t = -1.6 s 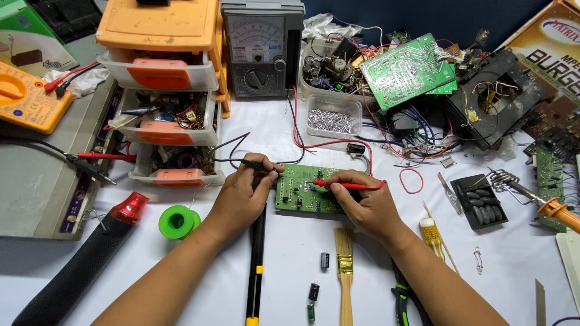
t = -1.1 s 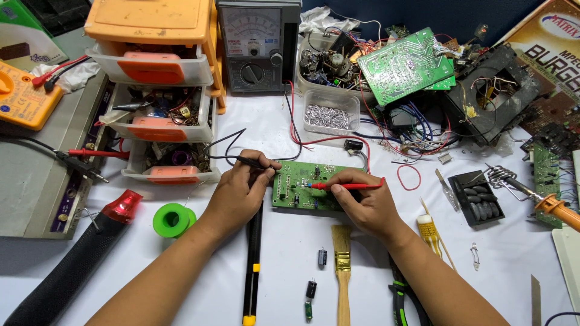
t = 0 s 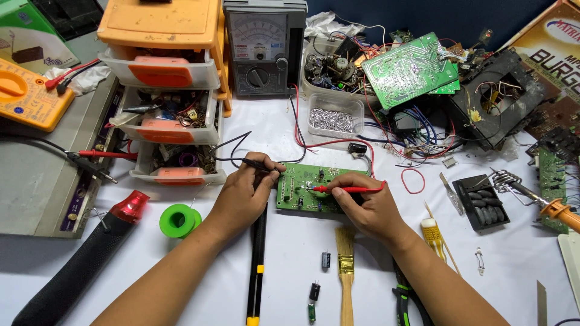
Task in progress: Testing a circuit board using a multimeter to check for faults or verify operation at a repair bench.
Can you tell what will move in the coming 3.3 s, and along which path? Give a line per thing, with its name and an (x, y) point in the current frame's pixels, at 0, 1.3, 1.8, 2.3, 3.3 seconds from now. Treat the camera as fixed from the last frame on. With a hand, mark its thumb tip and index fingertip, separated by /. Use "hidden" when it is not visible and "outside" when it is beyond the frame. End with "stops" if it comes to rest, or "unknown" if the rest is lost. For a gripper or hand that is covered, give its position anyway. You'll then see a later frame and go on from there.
red multimeter probe: (349, 189) (348, 189) (351, 189) (349, 189) (406, 155)
left hand: (275, 174)/(271, 169) (274, 174)/(270, 169) (274, 175)/(270, 169) (273, 175)/(270, 169) (267, 167)/(260, 145)
right hand: (335, 188)/(328, 188) (335, 189)/(328, 188) (339, 186)/(332, 187) (336, 186)/(330, 187) (397, 144)/(386, 153)

